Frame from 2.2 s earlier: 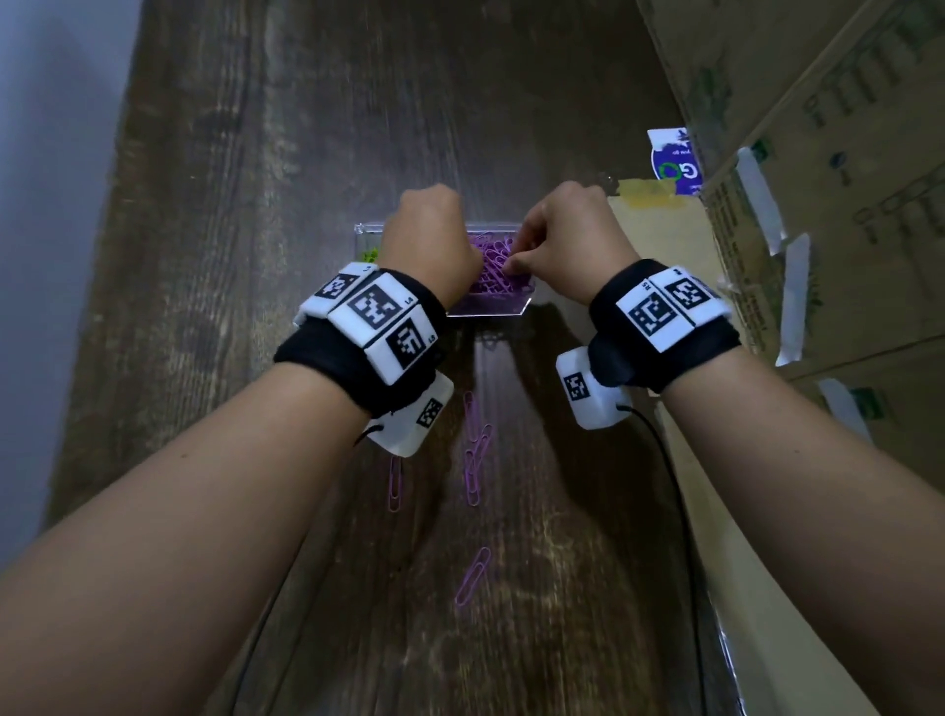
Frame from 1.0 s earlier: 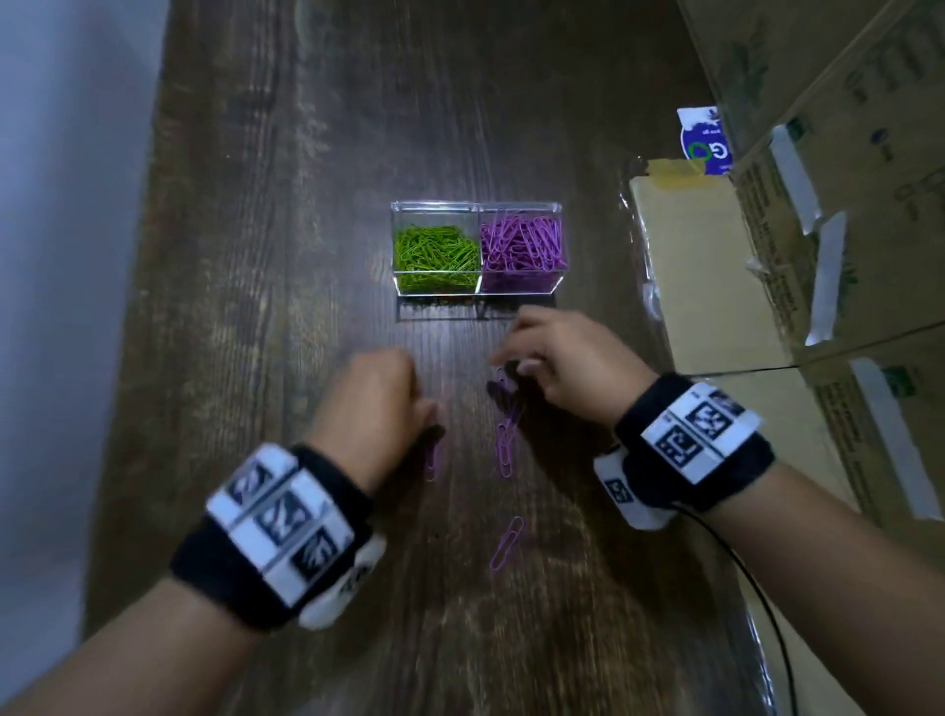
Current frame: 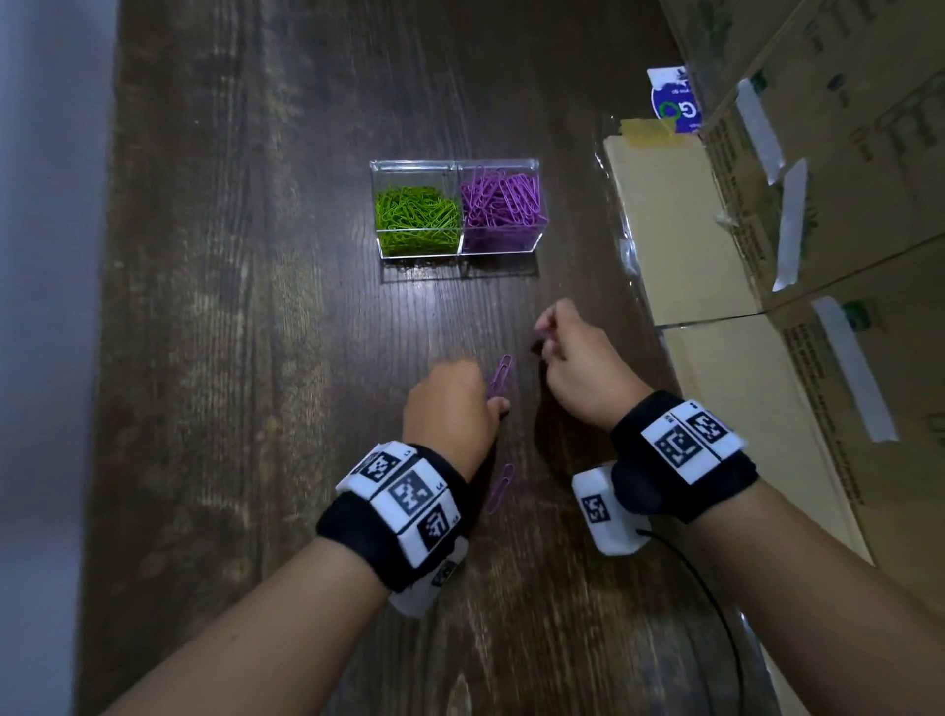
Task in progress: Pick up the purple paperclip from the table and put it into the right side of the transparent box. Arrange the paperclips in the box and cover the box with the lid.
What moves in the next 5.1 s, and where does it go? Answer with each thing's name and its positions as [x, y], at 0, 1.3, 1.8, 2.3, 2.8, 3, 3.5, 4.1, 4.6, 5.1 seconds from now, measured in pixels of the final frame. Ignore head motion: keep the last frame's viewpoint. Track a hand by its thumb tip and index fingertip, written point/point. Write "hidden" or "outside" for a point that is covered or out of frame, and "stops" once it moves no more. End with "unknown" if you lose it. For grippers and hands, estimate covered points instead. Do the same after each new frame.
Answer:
clear lid of the green-clip compartment: [415, 171] [415, 171] [415, 171] [415, 171] [415, 171] [415, 171] [415, 171] [415, 171] [416, 156] [413, 147]
left hand: [511, 395]/[482, 389] [504, 457]/[499, 450] [499, 189]/[480, 215] [495, 157]/[479, 156] [471, 151]/[478, 127] [463, 130]/[473, 109] [497, 178]/[481, 168] [497, 186]/[497, 164] [365, 163]/[373, 186] [373, 155]/[369, 146]
right hand: [546, 350]/[536, 338] [533, 167]/[514, 151] [534, 190]/[525, 164] [501, 206]/[507, 188] [511, 179]/[497, 145] [501, 183]/[481, 167] [535, 172]/[522, 154] [516, 193]/[514, 174] [532, 152]/[527, 164] [547, 169]/[538, 145]

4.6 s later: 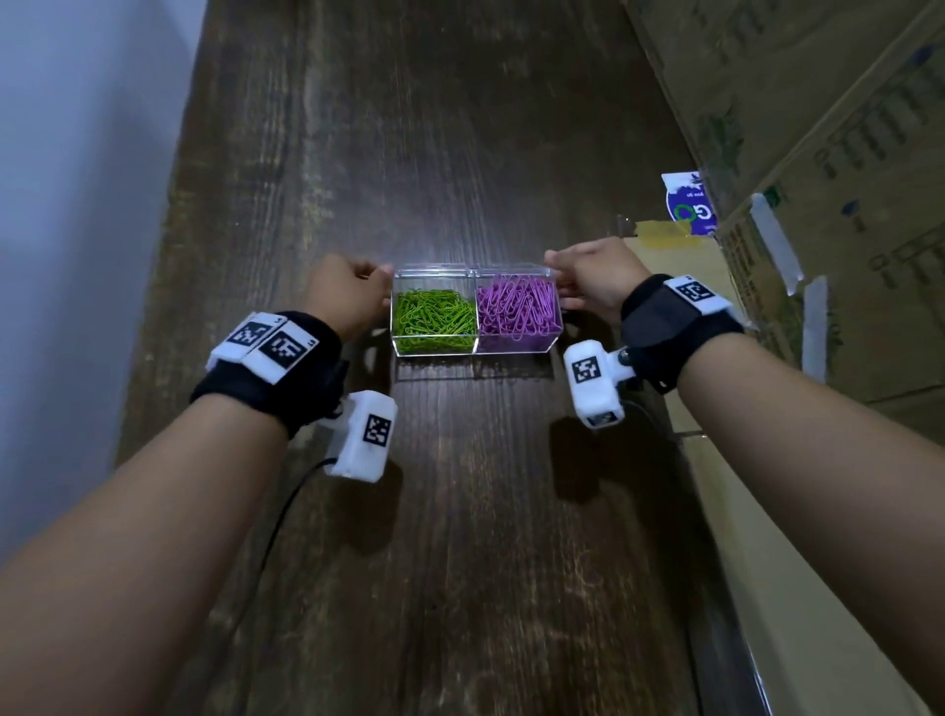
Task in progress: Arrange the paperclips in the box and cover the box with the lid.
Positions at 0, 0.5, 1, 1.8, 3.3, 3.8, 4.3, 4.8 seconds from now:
clear lid of the purple-clip compartment: [514, 270] [515, 267] [516, 291] [510, 258] [521, 266] stops
clear lid of the green-clip compartment: [434, 273] [432, 259] [432, 237] [437, 275] stops
left hand: [387, 269]/[393, 291] [395, 262]/[392, 252] [392, 264]/[388, 229] [517, 336]/[528, 295] [532, 349]/[526, 310] [550, 347]/[533, 329] [527, 336]/[526, 322] [513, 336]/[526, 315]
right hand: [548, 260]/[543, 270] [562, 282]/[553, 260] [535, 303]/[532, 271] [544, 250]/[532, 242] [548, 273]/[536, 250] [547, 269]/[535, 246] [546, 275]/[538, 254] [550, 264]/[538, 246]

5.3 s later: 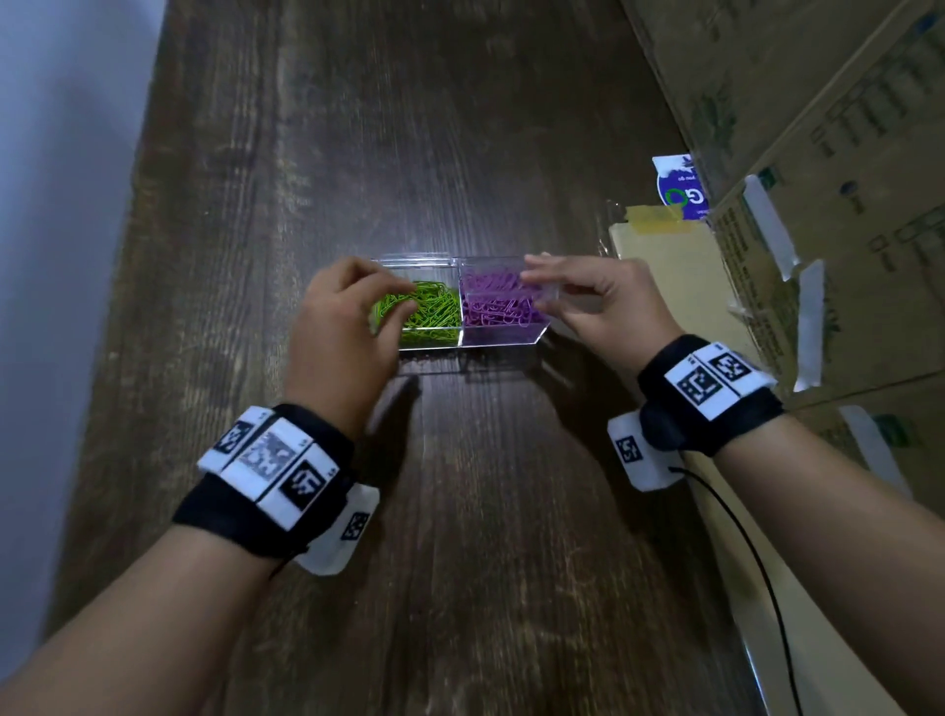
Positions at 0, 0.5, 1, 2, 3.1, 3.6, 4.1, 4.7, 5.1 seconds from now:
clear lid of the purple-clip compartment: [502, 276] [502, 286] [503, 288] [504, 243] [505, 247] [505, 248] [529, 243] [507, 248] [507, 248]
left hand: [412, 299]/[410, 287] [415, 258]/[383, 224] [480, 323]/[476, 301] [530, 345]/[526, 292] [519, 402]/[527, 398] [502, 396]/[502, 409] [507, 288]/[513, 276] [502, 333]/[494, 298] [481, 322]/[498, 307]
right hand: [535, 304]/[525, 270] [527, 312]/[528, 284] [529, 323]/[529, 290] [549, 233]/[537, 221] [546, 242]/[535, 225] stops

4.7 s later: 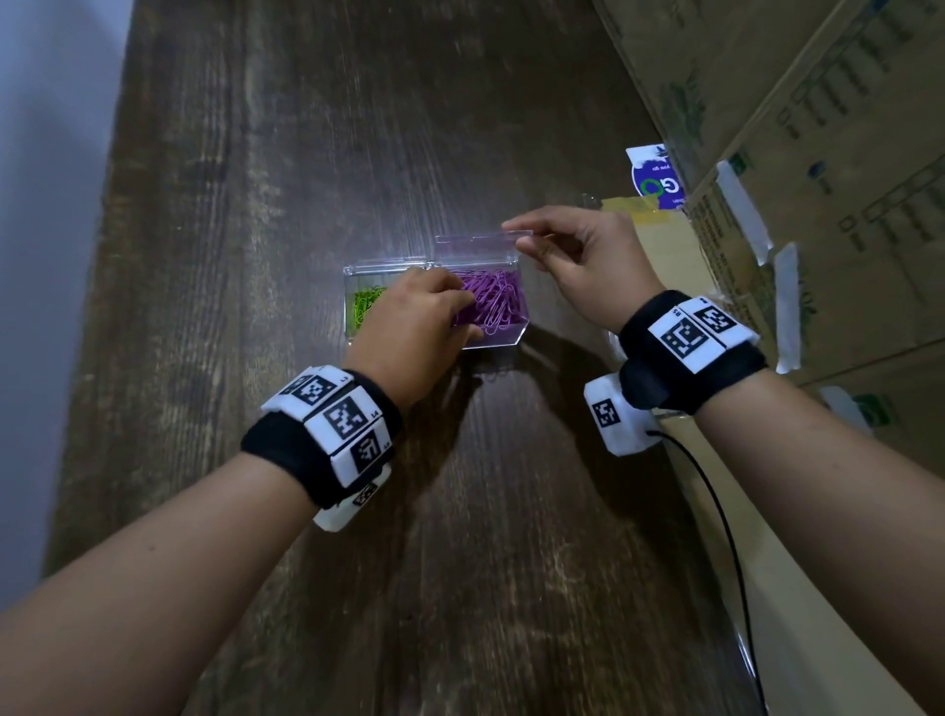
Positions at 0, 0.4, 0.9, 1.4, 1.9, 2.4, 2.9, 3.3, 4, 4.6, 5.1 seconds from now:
clear lid of the purple-clip compartment: [478, 248] [478, 248] [477, 246] [477, 246] [476, 245] [478, 244] [479, 245] [479, 245] [478, 245] [478, 292] [478, 293]
left hand: [478, 333]/[470, 299] [458, 324]/[474, 307] [498, 338]/[519, 316] [483, 328]/[500, 306] [507, 327]/[511, 325] [495, 304]/[495, 304] [478, 313]/[479, 308] [453, 315]/[458, 277] [456, 313]/[472, 288] [326, 307]/[329, 297] [413, 287]/[402, 261]
right hand: [520, 239]/[504, 221] [520, 239]/[504, 222] [520, 237]/[503, 224] [518, 240]/[504, 226] [519, 237]/[503, 222] [517, 234]/[501, 217] [518, 235]/[503, 216] [518, 234]/[501, 215] [519, 241]/[503, 219] [520, 318]/[511, 304] [512, 324]/[514, 316]

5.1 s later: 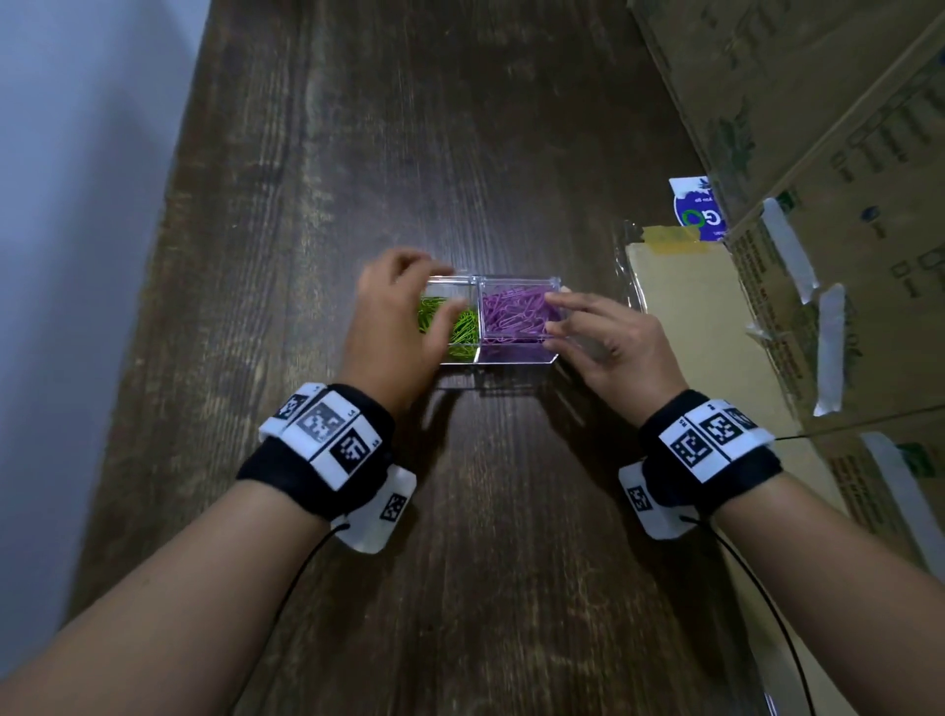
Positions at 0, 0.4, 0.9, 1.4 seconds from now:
clear lid of the green-clip compartment: [455, 282] [437, 274] [430, 265] [429, 304]
left hand: [460, 299]/[451, 273] [403, 260]/[415, 276] [386, 218]/[423, 256] [468, 380]/[482, 324]

